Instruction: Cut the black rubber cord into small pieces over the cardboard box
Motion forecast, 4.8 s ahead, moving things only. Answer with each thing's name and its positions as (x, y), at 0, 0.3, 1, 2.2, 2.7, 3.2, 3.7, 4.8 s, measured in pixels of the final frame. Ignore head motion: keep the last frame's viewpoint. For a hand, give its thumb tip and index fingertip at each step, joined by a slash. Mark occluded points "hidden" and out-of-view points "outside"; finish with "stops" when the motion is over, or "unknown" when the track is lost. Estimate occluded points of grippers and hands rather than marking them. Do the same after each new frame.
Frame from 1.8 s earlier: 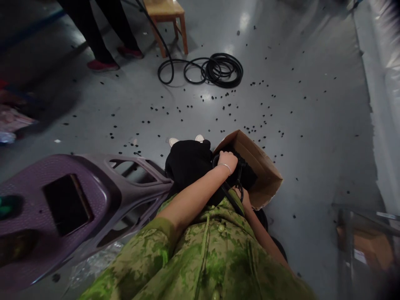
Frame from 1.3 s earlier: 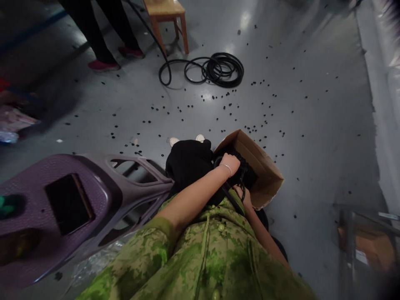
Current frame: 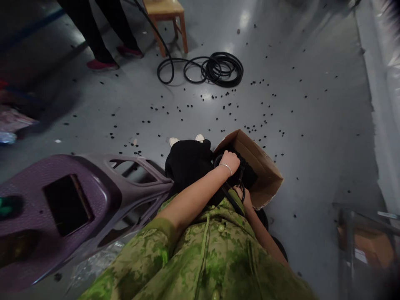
left hand: (235, 161)/(234, 163) (238, 162)/(237, 164) (241, 161)/(240, 162) (239, 161)/(234, 163) (241, 166)/(236, 166) stops
right hand: (234, 186)/(234, 189) (235, 185)/(234, 188) (243, 186)/(238, 190) (241, 188)/(241, 194) (240, 184)/(240, 188) (241, 186)/(242, 193) (238, 188)/(237, 192) (236, 182)/(236, 187)

